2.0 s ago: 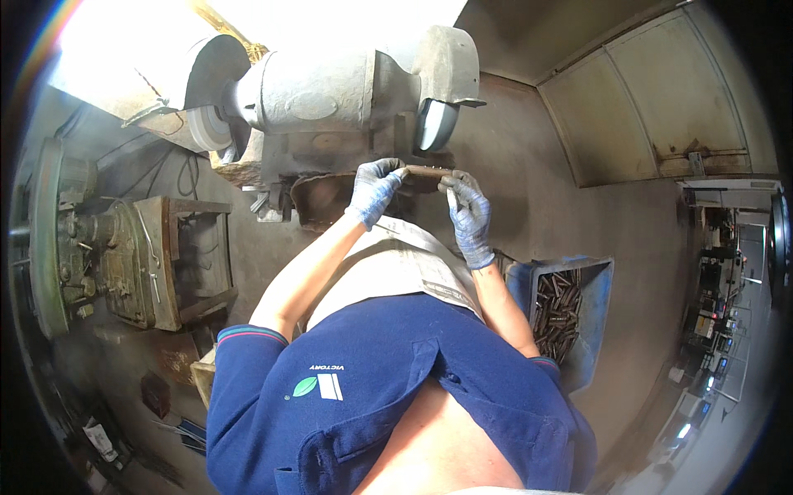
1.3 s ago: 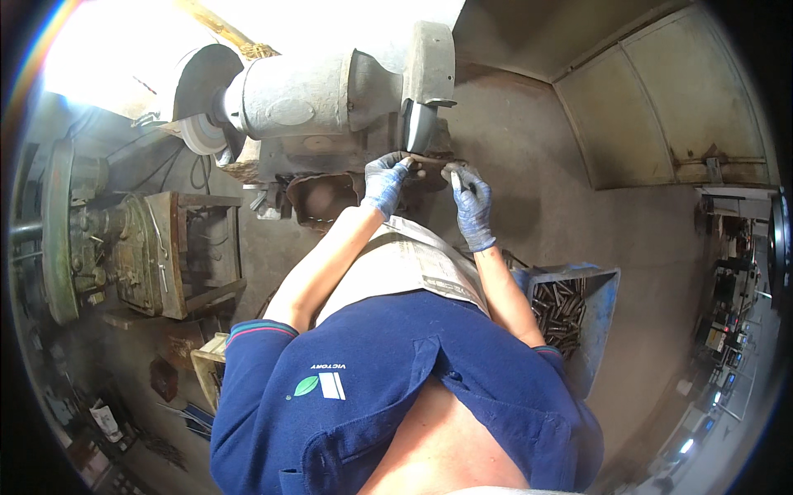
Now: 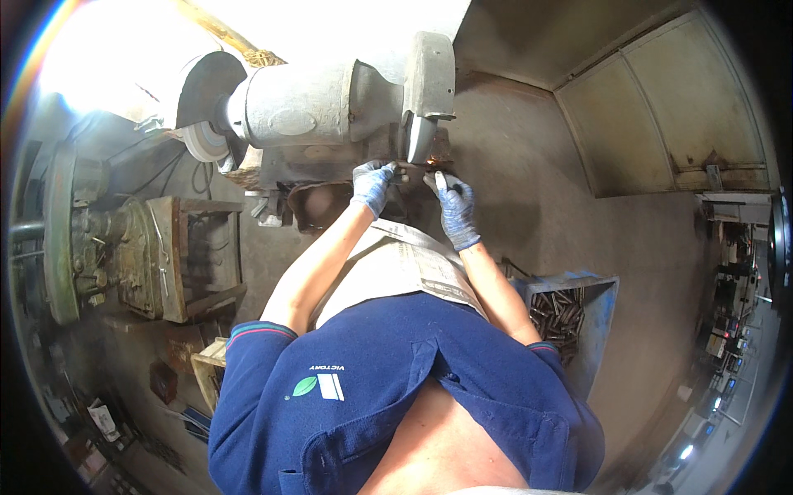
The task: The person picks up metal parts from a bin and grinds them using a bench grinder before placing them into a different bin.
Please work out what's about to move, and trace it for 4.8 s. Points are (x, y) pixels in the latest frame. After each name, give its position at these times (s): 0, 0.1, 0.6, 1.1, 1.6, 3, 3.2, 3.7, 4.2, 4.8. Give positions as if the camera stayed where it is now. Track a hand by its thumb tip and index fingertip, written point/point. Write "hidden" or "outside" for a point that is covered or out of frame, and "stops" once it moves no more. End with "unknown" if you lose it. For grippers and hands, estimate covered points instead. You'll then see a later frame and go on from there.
short metal tube with holes: (415, 168) (409, 167) (394, 165) (416, 184) (420, 170) (403, 185) (411, 181) (419, 172) (407, 166) (421, 169)
left hand: (396, 164)/(398, 164) (388, 163)/(391, 162) (375, 165)/(378, 165) (387, 190)/(392, 183) (398, 172)/(402, 171) (374, 172)/(378, 180) (383, 175)/(386, 178) (398, 174)/(400, 174) (390, 166)/(392, 165) (402, 164)/(405, 166)
right hand: (437, 178)/(430, 179) (431, 178)/(425, 176) (421, 179)/(412, 177) (438, 218)/(438, 195) (437, 191)/(438, 182) (416, 224)/(420, 198) (426, 217)/(427, 196) (437, 196)/(436, 185) (430, 186)/(425, 178) (440, 184)/(435, 179)

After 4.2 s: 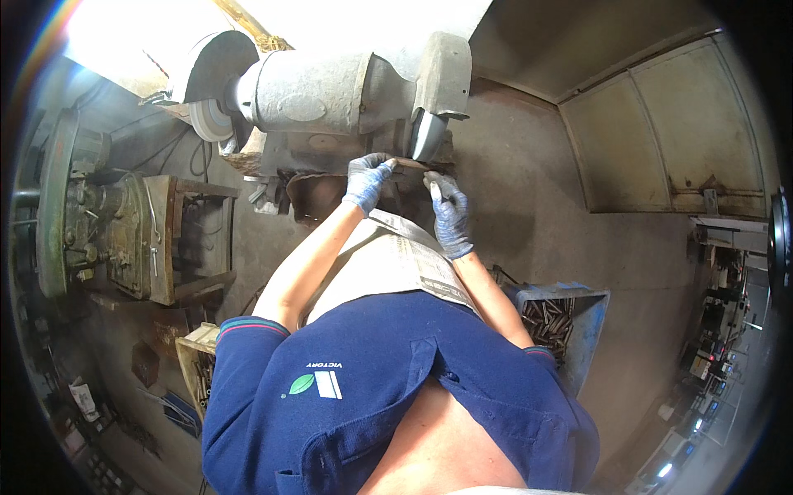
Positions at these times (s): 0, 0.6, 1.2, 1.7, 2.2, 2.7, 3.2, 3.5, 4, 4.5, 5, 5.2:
short metal tube with holes: (411, 163) (425, 168) (404, 168) (433, 215) (550, 333) hidden hidden hidden hidden hidden hidden hidden
short metal tube with holes: hidden hidden hidden hidden hidden hidden hidden hidden hidden (240, 359) (265, 333) (292, 320)
left hand: (394, 162)/(396, 162) (406, 162)/(409, 164) (379, 170)/(382, 168) (406, 215)/(409, 204) (377, 273)/(379, 270) (330, 317)/(330, 310) (222, 370)/(222, 367) (252, 341)/(247, 338) (261, 333)/(259, 336) (239, 365)/(236, 360) (253, 340)/(245, 326) (275, 328)/(273, 314)
right hand: (432, 185)/(428, 177) (442, 185)/(438, 179) (427, 192)/(421, 182) (438, 262)/(451, 235) (548, 345)/(552, 335) (471, 285)/(467, 273) (403, 289)/(397, 282) (396, 296)/(394, 286) (402, 297)/(400, 287) (395, 294)/(390, 286) (308, 358)/(286, 344) (323, 347)/(310, 329)

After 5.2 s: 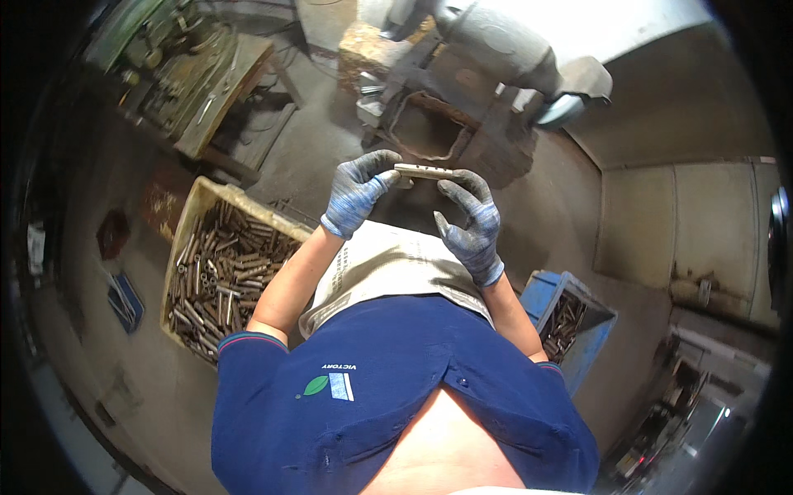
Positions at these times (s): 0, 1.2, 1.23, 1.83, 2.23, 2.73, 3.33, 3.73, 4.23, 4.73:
short metal tube with holes: (425, 172) (537, 147) (536, 146) (537, 144) (537, 144) (519, 128) (529, 141) (513, 124) (537, 136) (540, 135)
left hand: (397, 174)/(402, 161) (518, 138)/(519, 136) (518, 139)/(518, 136) (522, 134)/(524, 135) (525, 135)/(526, 136) (506, 119)/(507, 119) (520, 129)/(520, 131) (502, 115)/(503, 116) (514, 126)/(516, 124) (520, 124)/(522, 125)
right hand: (437, 216)/(444, 186) (547, 169)/(549, 160) (546, 168)/(549, 160) (541, 166)/(546, 158) (545, 165)/(546, 158) (529, 149)/(527, 142) (541, 157)/(536, 154) (525, 145)/(522, 139) (544, 164)/(550, 150) (545, 162)/(550, 150)

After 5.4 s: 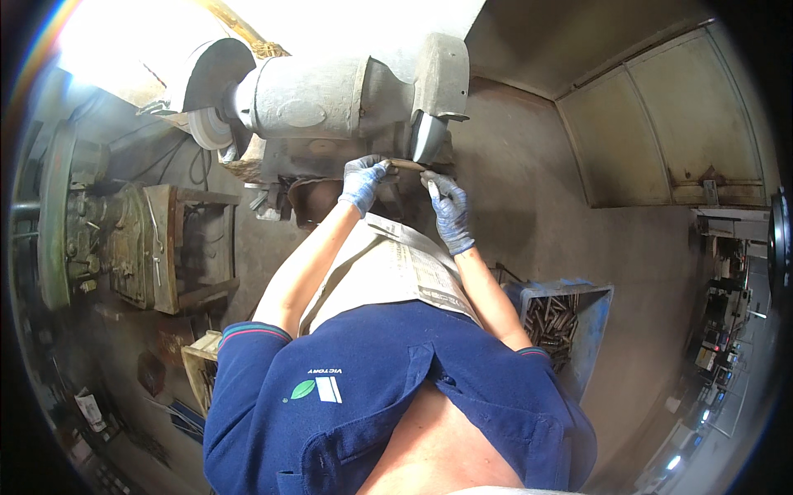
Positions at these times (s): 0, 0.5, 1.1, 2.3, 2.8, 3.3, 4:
short metal tube with holes: (408, 165) (396, 174) (416, 181) (401, 165) (417, 168) (400, 169) (464, 248)
left hand: (390, 161)/(392, 162) (370, 170)/(375, 170) (394, 180)/(394, 178) (383, 163)/(385, 164) (398, 163)/(399, 165) (376, 170)/(379, 167) (433, 244)/(438, 233)
right hand: (426, 184)/(426, 178) (412, 206)/(416, 187) (432, 208)/(433, 193) (422, 180)/(421, 178) (437, 182)/(433, 178) (420, 195)/(418, 180) (454, 298)/(478, 271)

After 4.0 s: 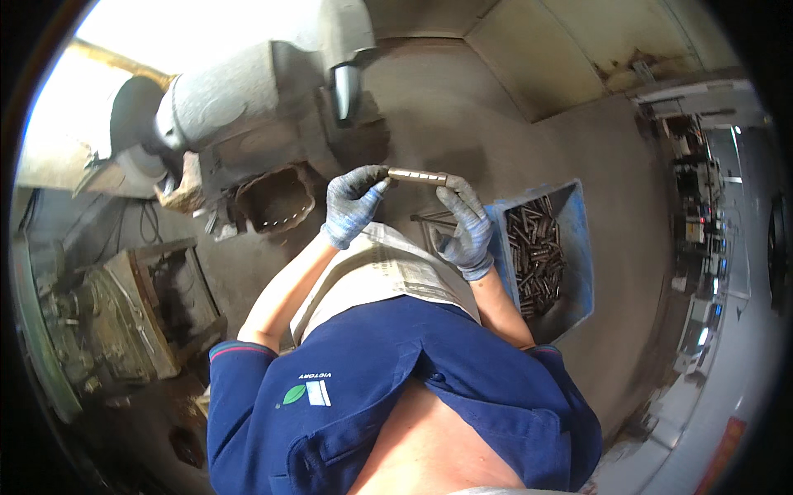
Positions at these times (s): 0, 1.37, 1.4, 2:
left hand: (386, 185)/(387, 173) (240, 393)/(239, 389) (240, 401)/(240, 397) (285, 376)/(284, 374)
right hand: (426, 226)/(438, 190) (381, 239)/(373, 236) (376, 240)/(367, 237) (341, 260)/(331, 256)

